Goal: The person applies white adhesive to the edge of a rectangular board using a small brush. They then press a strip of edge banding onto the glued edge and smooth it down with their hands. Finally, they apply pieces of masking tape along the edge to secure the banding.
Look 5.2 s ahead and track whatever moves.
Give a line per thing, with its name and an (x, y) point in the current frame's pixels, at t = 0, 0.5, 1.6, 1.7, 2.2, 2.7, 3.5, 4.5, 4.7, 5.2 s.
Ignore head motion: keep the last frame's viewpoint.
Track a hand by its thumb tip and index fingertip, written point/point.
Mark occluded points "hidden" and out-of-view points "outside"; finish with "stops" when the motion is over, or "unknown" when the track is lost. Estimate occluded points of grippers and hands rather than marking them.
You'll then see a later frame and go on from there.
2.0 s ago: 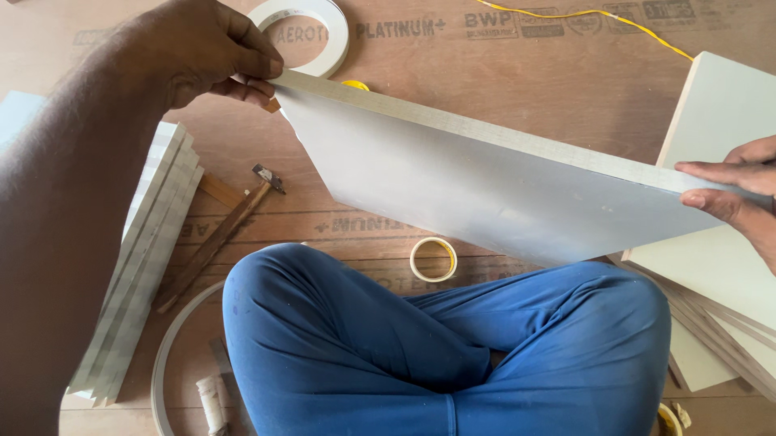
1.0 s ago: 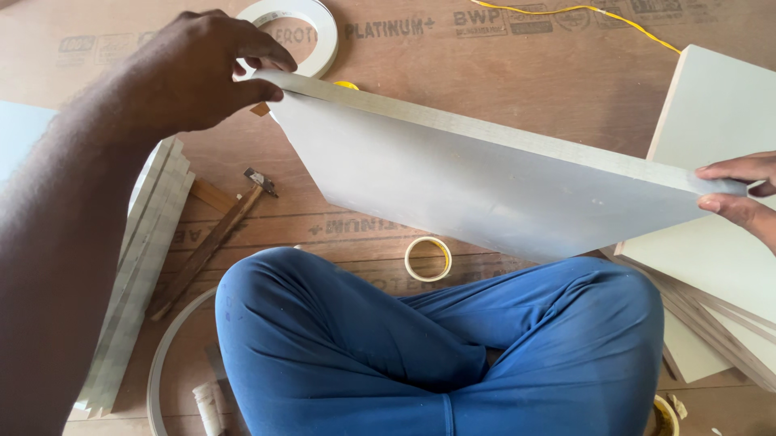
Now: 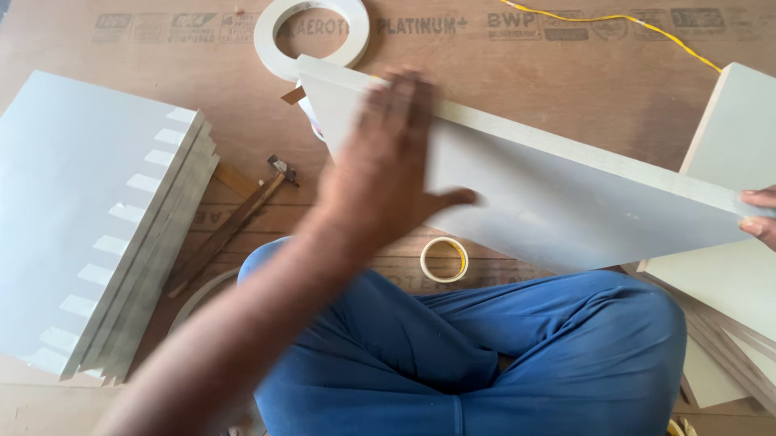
grey laminated board: (515, 188) (517, 181) (503, 173) (505, 171) (503, 164) (482, 159) (502, 174) (498, 170) (498, 169) (505, 164)
pale edge banding strip: (533, 139) (533, 129) (527, 135) (529, 129) (522, 117) (499, 116) (516, 125) (517, 124) (513, 119) (527, 126)
left hand: (477, 201)/(420, 80) (451, 166)/(413, 81) (245, 100)/(289, 84) (257, 105)/(281, 78) (321, 109)/(278, 64) (316, 113)/(267, 68) (479, 168)/(420, 63) (323, 113)/(267, 51) (414, 142)/(363, 69) (389, 128)/(347, 64)
right hand: (731, 226)/(700, 253) (729, 226)/(724, 211) (767, 202)/(765, 154) outside/(769, 139) (362, 187)/(398, 88) (709, 196)/outside (550, 194)/(589, 122) (540, 201)/(598, 120) (533, 201)/(592, 117) (534, 203)/(593, 120)

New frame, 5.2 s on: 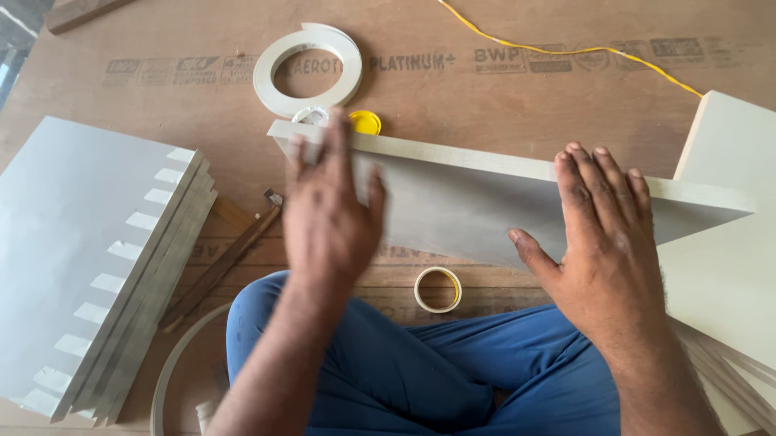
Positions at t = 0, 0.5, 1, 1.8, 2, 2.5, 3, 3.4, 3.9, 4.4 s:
grey laminated board: (485, 200) (482, 202) (506, 211) (446, 194) (453, 197) (452, 203) (460, 203) (489, 207) (490, 203) (496, 206)
pale edge banding strip: (503, 163) (502, 164) (499, 169) (460, 162) (468, 164) (465, 165) (475, 165) (492, 170) (506, 165) (511, 167)
left hand: (373, 167)/(331, 110) (340, 161)/(307, 108) (375, 198)/(365, 116) (367, 201)/(358, 118) (360, 198)/(354, 115) (363, 199)/(356, 118) (360, 197)/(359, 117) (459, 223)/(467, 144) (395, 187)/(406, 140) (300, 163)/(285, 114)
right hand: (516, 235)/(567, 157) (509, 235)/(563, 156) (399, 219)/(422, 149) (464, 204)/(477, 166) (532, 211)/(538, 179) (579, 216)/(600, 190) (722, 238)/(729, 218) (550, 215)/(556, 183) (574, 209)/(577, 187) (569, 210)/(583, 189)

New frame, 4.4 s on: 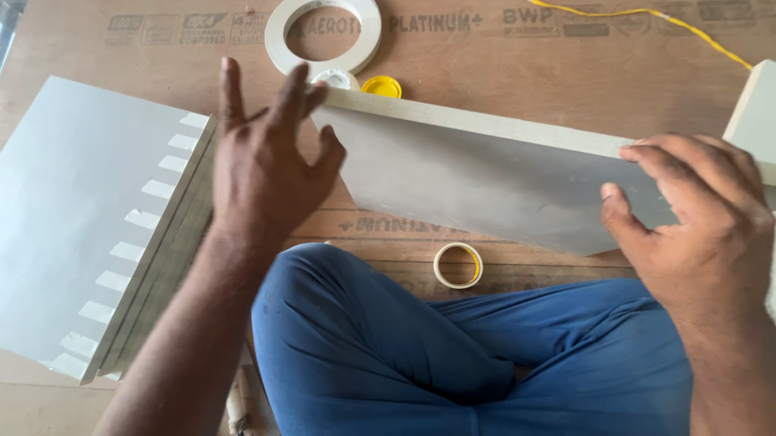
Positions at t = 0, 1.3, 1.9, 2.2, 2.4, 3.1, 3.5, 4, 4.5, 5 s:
grey laminated board: (521, 178) (498, 177) (509, 169) (518, 170) (517, 170) (517, 174) (511, 169) stops
masking tape roll: (457, 265) (457, 265) (457, 265) (457, 265) (457, 265) (457, 265) (457, 265) (457, 265) (457, 265) (465, 284)
pale edge banding strip: (546, 134) (514, 132) (535, 126) (538, 127) (541, 123) (542, 130) (536, 126) (530, 123) (530, 123) (521, 88)
left hand: (321, 127)/(305, 71) (453, 194)/(443, 89) (331, 140)/(341, 38) (281, 112)/(254, 29) (267, 72)/(266, 55) (288, 80)/(264, 45) (401, 205)/(393, 201) (440, 224)/(503, 256) (571, 428)/(578, 337) (473, 285)/(467, 267)
right hand: (611, 180)/(631, 158) (600, 222)/(672, 128) (651, 200)/(711, 128) (730, 209)/outside (762, 204)/outside outside/(774, 175) outside (737, 174)/(747, 145) (729, 314)/(631, 236) (551, 103)/(591, 92)

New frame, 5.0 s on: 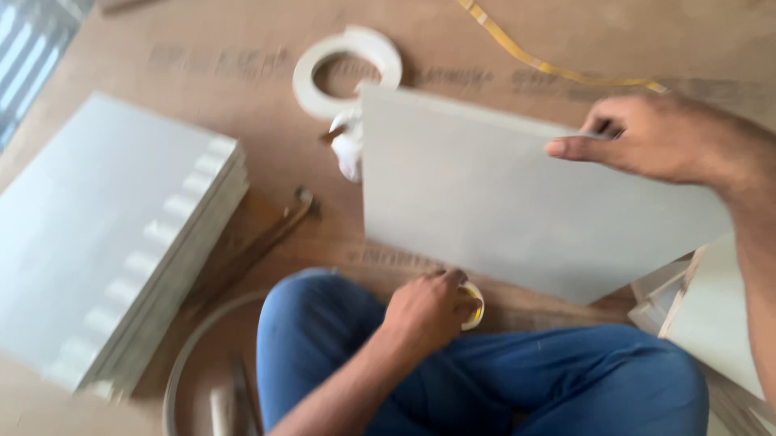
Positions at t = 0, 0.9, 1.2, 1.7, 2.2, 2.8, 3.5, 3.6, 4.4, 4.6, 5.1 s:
grey laminated board: (521, 200) (497, 199) (495, 202) (524, 204) (521, 202) (506, 195) (521, 203) (525, 207) (527, 203) (518, 201) (467, 198)
masking tape roll: (464, 306) (404, 242) (263, 93) (323, 76) (322, 78) (322, 75) (322, 84) (321, 83) (324, 67) (302, 74) (322, 182)
pale edge banding strip: (540, 127) (516, 158) (518, 161) (555, 171) (551, 170) (533, 158) (551, 172) (554, 175) (556, 165) (547, 163) (565, 159)
left hand: (473, 308)/(468, 290) (407, 263)/(398, 237) (311, 147)/(272, 96) (340, 123)/(319, 67) (338, 127)/(316, 68) (340, 123)/(317, 73) (342, 131)/(323, 79) (337, 130)/(320, 77) (332, 118)/(322, 58) (325, 116)/(298, 57) (318, 200)/(321, 213)
right hand: (564, 143)/(601, 138) (541, 184)/(552, 164) (551, 187)/(559, 165) (719, 249)/(713, 226) (674, 230)/(698, 179) (384, 146)/(402, 91) (678, 234)/(682, 186) (715, 238)/(724, 196) (716, 234)/(728, 210) (675, 203)/(668, 182) (400, 125)/(437, 127)

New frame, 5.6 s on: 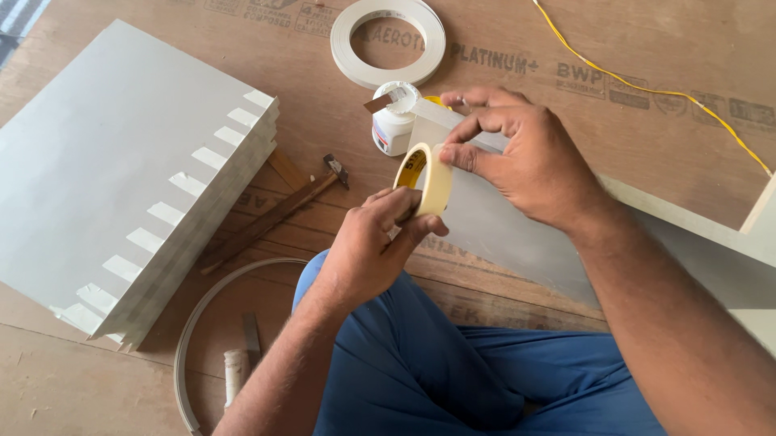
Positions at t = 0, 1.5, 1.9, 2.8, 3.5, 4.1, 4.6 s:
grey laminated board: (552, 242) (543, 221) (536, 215) (534, 223) (545, 218) (545, 218) (553, 218)
masking tape roll: (423, 184) (420, 161) (421, 165) (409, 164) (414, 195) (429, 169) (446, 176)
pale edge banding strip: (618, 190) (558, 160) (568, 164) (588, 172) (685, 223) (685, 223) (577, 180)
left hand: (437, 216)/(431, 212) (421, 139)/(422, 184) (425, 140)/(427, 187) (405, 140)/(417, 178) (433, 215)/(440, 205) (443, 161)/(444, 188) (452, 159)/(449, 200)
right hand: (442, 158)/(444, 146) (436, 111)/(429, 124) (434, 110)/(450, 122) (410, 142)/(446, 123) (440, 149)/(445, 94) (478, 59)/(480, 74) (470, 146)/(460, 150)

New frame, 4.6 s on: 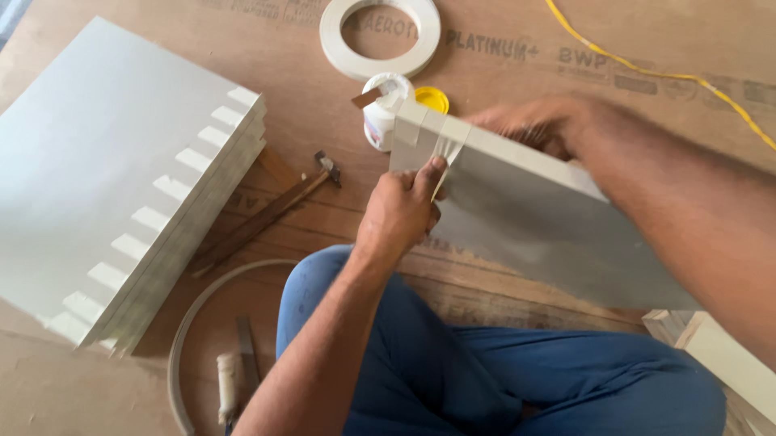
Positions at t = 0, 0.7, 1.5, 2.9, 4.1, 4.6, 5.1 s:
grey laminated board: (552, 218) (535, 227) (543, 232) (554, 230) (558, 238) (548, 239) (563, 236)
masking tape roll: (436, 178) (436, 182) (437, 227) (472, 206) (463, 211) (444, 267) (492, 249)
pale edge banding strip: (576, 178) (669, 212) (609, 180) (589, 193) (641, 211) (622, 203) (595, 197)
left hand: (441, 160)/(442, 202) (441, 156)/(441, 199) (449, 180)/(454, 210) (478, 181)/(478, 226) (464, 179)/(477, 221) (451, 250)/(463, 237) (514, 282)/(525, 273)
right hand: (462, 145)/(453, 148) (445, 131)/(453, 122) (432, 154)/(472, 119) (485, 149)/(480, 156) (470, 180)/(514, 155) (455, 174)/(498, 149) (531, 230)/(530, 172)

